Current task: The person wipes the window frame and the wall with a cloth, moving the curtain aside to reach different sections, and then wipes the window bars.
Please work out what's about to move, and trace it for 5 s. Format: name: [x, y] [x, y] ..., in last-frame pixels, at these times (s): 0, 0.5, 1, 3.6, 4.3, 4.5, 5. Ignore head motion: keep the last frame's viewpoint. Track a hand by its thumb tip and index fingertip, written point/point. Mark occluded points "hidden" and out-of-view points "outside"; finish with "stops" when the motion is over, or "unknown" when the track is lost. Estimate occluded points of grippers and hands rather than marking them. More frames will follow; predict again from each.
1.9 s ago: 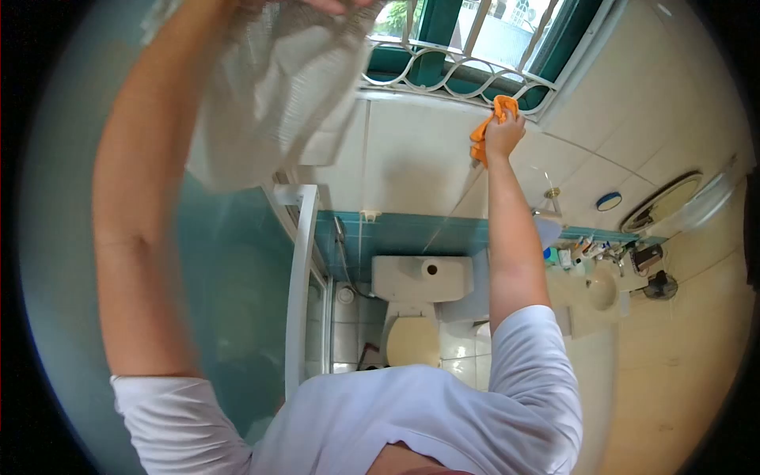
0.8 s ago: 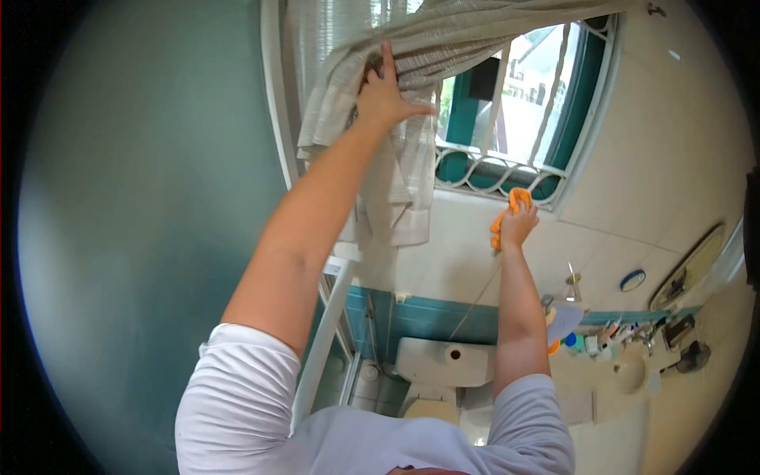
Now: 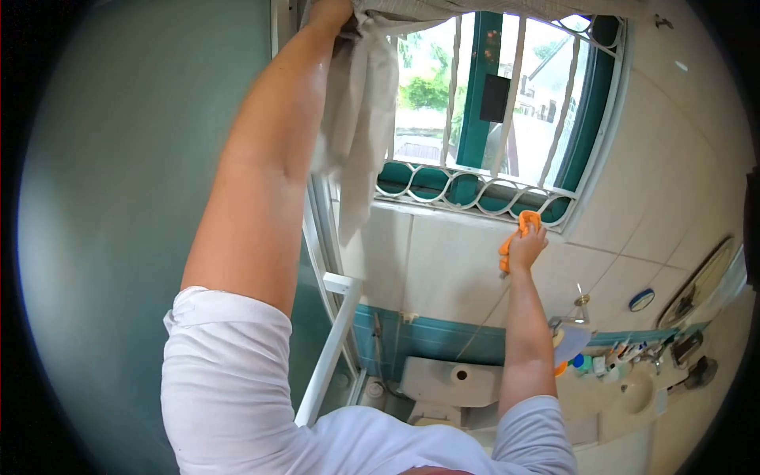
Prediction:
beige sheer curtain: [362, 77] [361, 53] [350, 42] [344, 60] [352, 62] [357, 40] [359, 48]
left hand: [329, 21]/[321, 14] outside outside outside outside outside outside

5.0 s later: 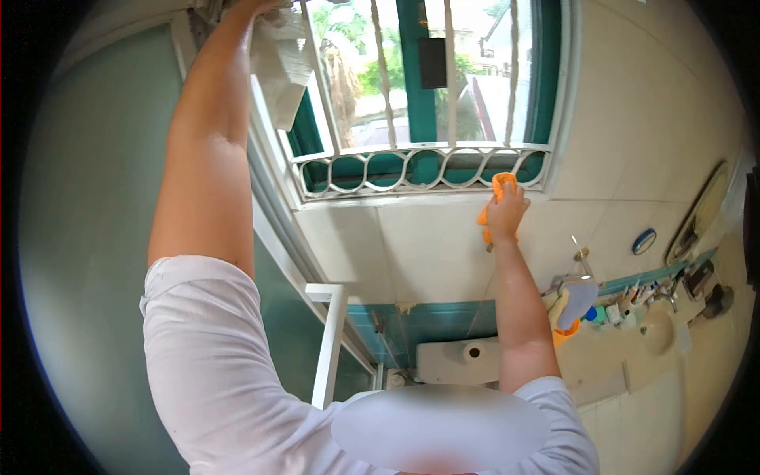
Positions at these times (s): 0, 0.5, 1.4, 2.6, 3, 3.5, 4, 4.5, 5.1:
beige sheer curtain: [279, 50] [276, 37] [268, 35] [318, 120] [270, 145] [286, 156] [313, 144] [299, 130] [294, 131]
left hand: outside [283, 4]/outside outside [330, 152]/[348, 163] [264, 118]/[291, 111] [231, 99]/[256, 102] [314, 109]/[340, 117] [291, 85]/[287, 67] [289, 79]/[275, 75]

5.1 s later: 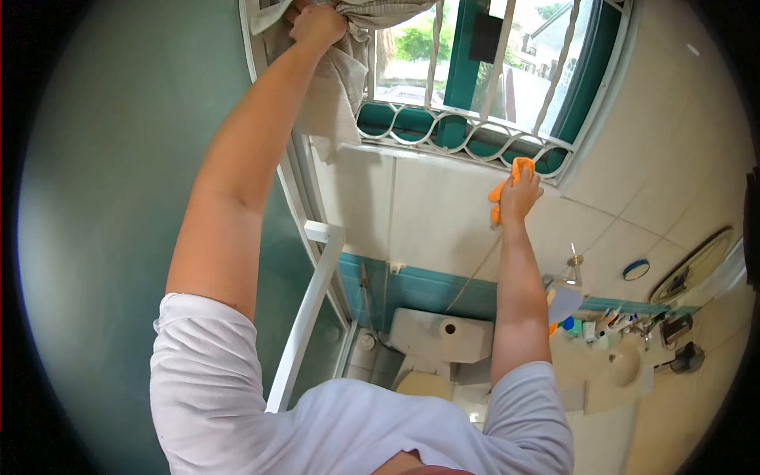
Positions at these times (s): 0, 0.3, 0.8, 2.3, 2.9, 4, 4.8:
orange cleaning cloth: [514, 177] [513, 177] [514, 175] [512, 195] [553, 151] [537, 175] [557, 166]
beige sheer curtain: [336, 65] [357, 51] [355, 68] [349, 88] stops
left hand: [342, 16]/[329, 11] [343, 13]/[335, 11] [352, 16]/[367, 23] [407, 163]/[403, 112] stops
right hand: [511, 177]/[521, 171] [511, 177]/[522, 171] [511, 178]/[521, 172] [518, 184]/[522, 178] [564, 145]/[578, 157] [547, 164]/[548, 151] [561, 182]/[561, 166]

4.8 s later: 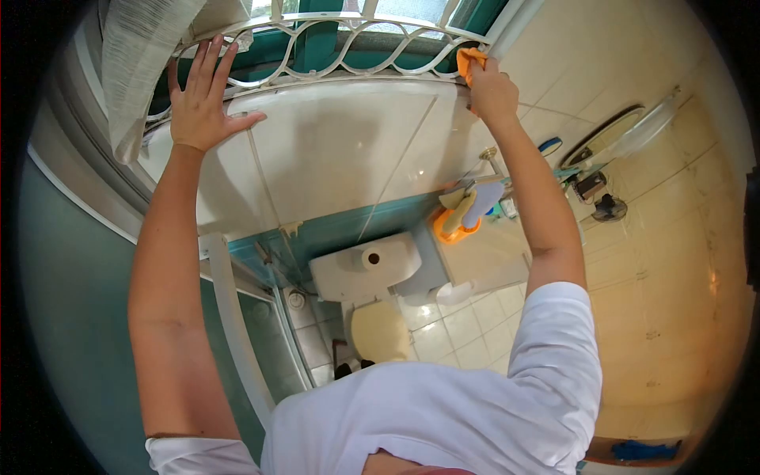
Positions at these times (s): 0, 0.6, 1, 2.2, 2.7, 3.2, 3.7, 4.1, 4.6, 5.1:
orange cleaning cloth: [468, 63] [452, 123] [460, 78] [439, 104] [428, 82] [431, 83] [424, 43] [414, 84] [403, 88] [388, 85]
left hand: [260, 110]/[237, 43] [260, 110]/[237, 43] [260, 111]/[237, 43] [261, 111]/[238, 43] [261, 112]/[235, 44] [260, 111]/[236, 42] [261, 112]/[235, 43] [261, 117]/[256, 52] [327, 110]/[323, 36] unknown
right hand: [477, 81]/[472, 62] [455, 102]/[455, 84] [460, 91]/[457, 70] [444, 73]/[446, 67] [445, 43]/[448, 38] [446, 45]/[454, 37] [422, 50]/[420, 33] [410, 44]/[408, 31] stops

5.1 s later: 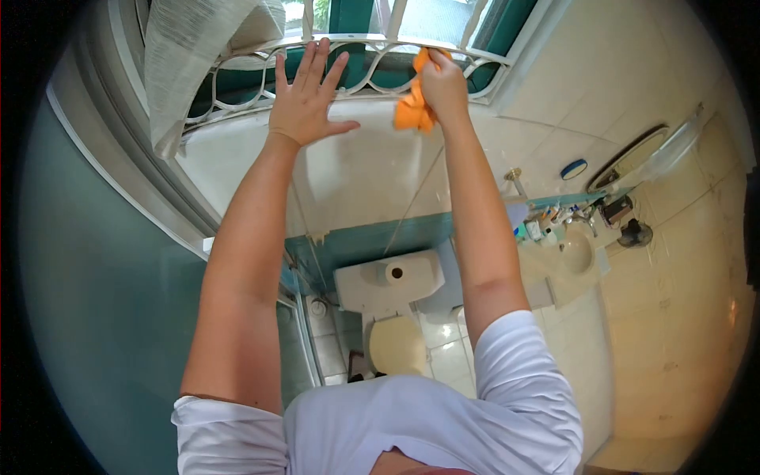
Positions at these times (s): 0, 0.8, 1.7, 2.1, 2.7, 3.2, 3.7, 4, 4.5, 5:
orange cleaning cloth: [413, 104] [443, 126] [405, 117] [437, 78] [441, 98] [460, 146] [469, 148] [435, 155] [419, 110] [436, 151]
right hand: [430, 62]/[429, 49] [458, 91]/[453, 90] [420, 85]/[421, 75] [443, 91]/[446, 70] [431, 102]/[444, 90] [452, 110]/[453, 94] [455, 109]/[452, 95] [426, 111]/[419, 93] [418, 113]/[418, 90] [414, 101]/[416, 95]

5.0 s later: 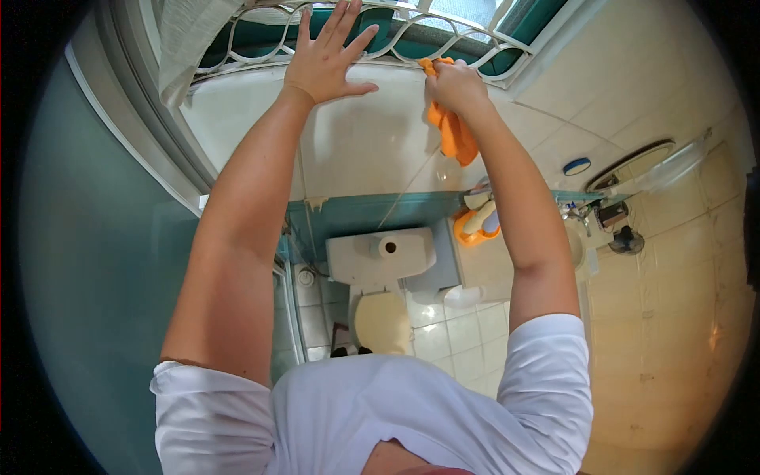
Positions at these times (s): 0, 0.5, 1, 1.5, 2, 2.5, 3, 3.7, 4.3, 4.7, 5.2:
orange cleaning cloth: [450, 126] [437, 117] [452, 120] [446, 43] [397, 98] [379, 76] [444, 39] [400, 79] [398, 83] [366, 89] [365, 101]
right hand: [435, 74]/[436, 69] [431, 73]/[429, 66] [440, 81]/[440, 71] [451, 59]/[456, 49] [413, 47]/[400, 50] [412, 33]/[396, 35] [447, 50]/[452, 48] [415, 41]/[424, 21] [399, 30]/[408, 23] [369, 45]/[373, 15] [349, 28]/[359, 19]

